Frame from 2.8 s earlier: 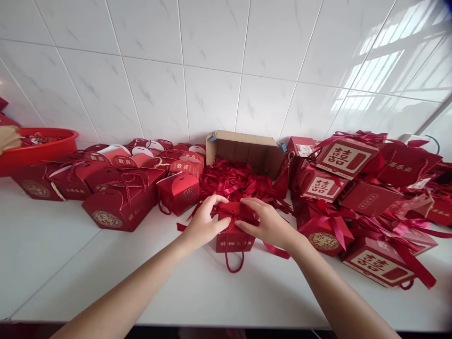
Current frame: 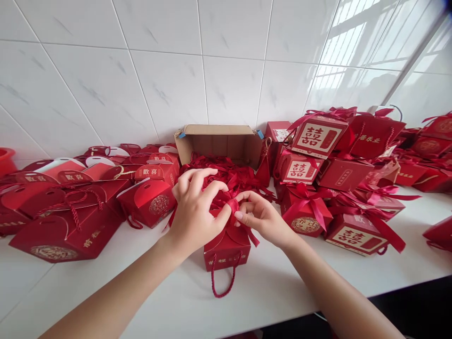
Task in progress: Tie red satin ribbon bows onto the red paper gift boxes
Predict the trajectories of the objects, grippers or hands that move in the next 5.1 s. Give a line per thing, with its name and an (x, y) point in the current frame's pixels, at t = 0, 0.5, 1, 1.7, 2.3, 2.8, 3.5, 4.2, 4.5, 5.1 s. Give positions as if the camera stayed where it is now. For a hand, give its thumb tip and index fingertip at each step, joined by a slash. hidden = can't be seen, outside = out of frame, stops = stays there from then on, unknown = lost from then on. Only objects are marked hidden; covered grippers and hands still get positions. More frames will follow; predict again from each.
small red gift box with gold emblem: (227, 243) (228, 242) (226, 242) (225, 246) (223, 248) (223, 247) (220, 248) (220, 258) stops
red satin ribbon: (232, 204) (221, 218) (216, 220) (225, 216) (222, 219) (223, 224) (221, 216) (218, 244) (218, 237) (221, 251)
left hand: (226, 203)/(228, 195) (210, 221)/(204, 226) (207, 219)/(188, 231) (221, 224)/(220, 221) (218, 227)/(217, 229) (217, 226)/(218, 229) (216, 226)/(211, 219) (215, 230)/(217, 234) (211, 230)/(213, 233) (204, 222)/(209, 225)
right hand: (235, 214)/(233, 205) (228, 216)/(226, 227) (226, 222)/(223, 228) (224, 223)/(236, 241) (228, 223)/(230, 220) (226, 227)/(224, 228) (223, 221)/(219, 228) (233, 251)/(233, 250) (226, 230)/(215, 220) (230, 241)/(209, 250)

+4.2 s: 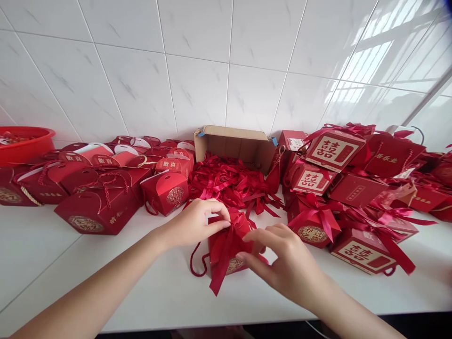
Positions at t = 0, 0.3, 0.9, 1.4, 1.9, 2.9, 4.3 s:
red satin ribbon: (230, 235) (230, 229) (231, 243) (231, 242) (230, 245) (226, 244) (234, 241)
left hand: (229, 222)/(229, 226) (225, 222)/(226, 225) (218, 214)/(222, 217) (217, 224)/(216, 227) (227, 229)/(221, 228) (232, 225)/(219, 229) (235, 233)/(229, 235)
right hand: (244, 243)/(243, 243) (239, 224)/(229, 213) (239, 235)/(220, 240) (237, 235)/(219, 241) (237, 237)/(220, 244) (234, 241)/(221, 251) (241, 235)/(241, 226)

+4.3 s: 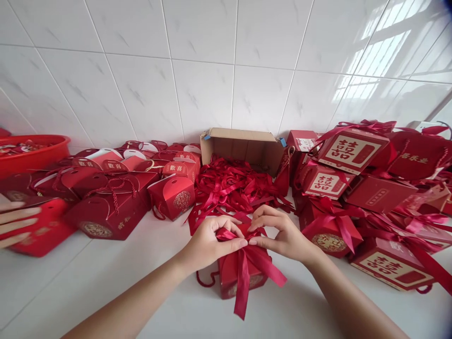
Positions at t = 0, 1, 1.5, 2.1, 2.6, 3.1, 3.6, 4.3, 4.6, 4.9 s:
small red gift box with gold emblem: (242, 266) (241, 263) (244, 263) (244, 262) (242, 263) (244, 262) (242, 258) (266, 259) outside (413, 209)
red satin ribbon: (244, 249) (245, 243) (248, 247) (247, 243) (245, 241) (246, 239) (247, 239) (269, 233) outside outside
left hand: (246, 240)/(239, 243) (246, 231)/(228, 241) (247, 237)/(219, 237) (247, 234)/(237, 243) (246, 234)/(220, 239) (246, 237)/(219, 240) (245, 236)/(219, 236) (224, 214)/(231, 203) (230, 218)/(231, 205) (230, 217)/(229, 203)
right hand: (251, 243)/(251, 233) (256, 235)/(258, 236) (259, 232)/(264, 236) (259, 230)/(260, 230) (256, 237)/(251, 231) (258, 228)/(262, 235) (259, 225)/(260, 231) (281, 284)/(297, 219) (449, 223)/outside (398, 221)/outside

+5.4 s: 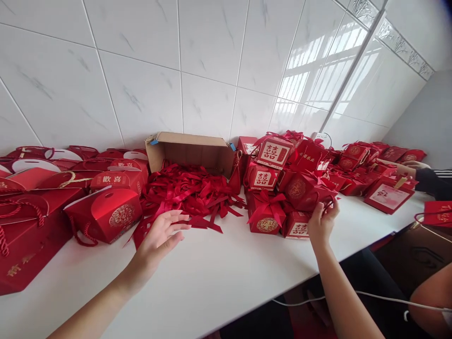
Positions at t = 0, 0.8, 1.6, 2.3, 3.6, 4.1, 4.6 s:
small red gift box with gold emblem: (106, 214) (106, 214) (109, 215) (96, 237) (186, 250) stops
left hand: (180, 226)/(182, 213) (180, 227)/(181, 222) (112, 215)/(93, 209) (103, 240)/(76, 212) (91, 307)/(128, 264) (144, 217)/(143, 215) (172, 189)/(169, 192)
right hand: (320, 203)/(332, 196) (303, 278)/(299, 253) (302, 285)/(295, 266) (254, 286)/(239, 274) (233, 227)/(218, 213) (218, 176)/(216, 171) (192, 191)/(196, 201)

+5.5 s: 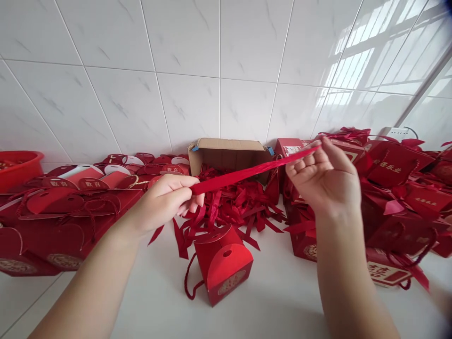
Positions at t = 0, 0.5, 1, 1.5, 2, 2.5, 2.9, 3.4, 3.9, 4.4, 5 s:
small red gift box with gold emblem: (223, 265) (223, 265) (223, 265) (220, 249) (223, 250) (223, 250) (223, 248) (222, 249) (219, 248) (218, 247) (224, 245)
red satin ribbon: (247, 173) (285, 199) (306, 224) (278, 255) (279, 259) (279, 259) (279, 259) (280, 259) (267, 256) (260, 202) (246, 223)
right hand: (319, 140)/(315, 145) (414, 133)/(430, 124) (343, 137)/(352, 129) (259, 202)/(267, 215) (241, 229)/(255, 238) (243, 227)/(256, 238) (235, 226)/(249, 242) (233, 225)/(243, 228) (225, 218)/(227, 219) (318, 158)/(318, 164) (235, 206)/(241, 213)

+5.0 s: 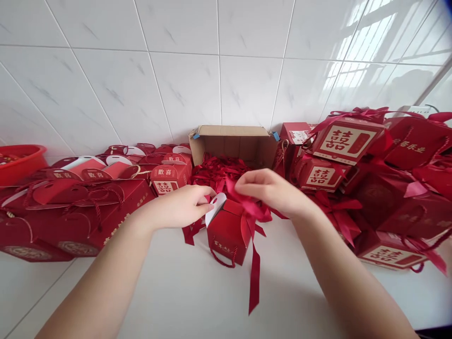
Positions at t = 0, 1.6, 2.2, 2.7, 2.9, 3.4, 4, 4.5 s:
red satin ribbon: (251, 209) (241, 217) (238, 210) (238, 211) (240, 212) (242, 210) (238, 211) (237, 213)
left hand: (218, 205)/(215, 209) (185, 204)/(185, 199) (204, 213)/(194, 211) (201, 211)/(191, 213) (203, 213)/(191, 214) (217, 211)/(211, 210) (217, 212)/(208, 215) (215, 215)/(202, 220)
right hand: (240, 191)/(245, 198) (243, 229)/(255, 215) (258, 220)/(262, 211) (262, 225)/(276, 214) (262, 233)/(262, 214) (257, 210)/(247, 207) (246, 213)/(255, 219) (245, 218)/(265, 222)

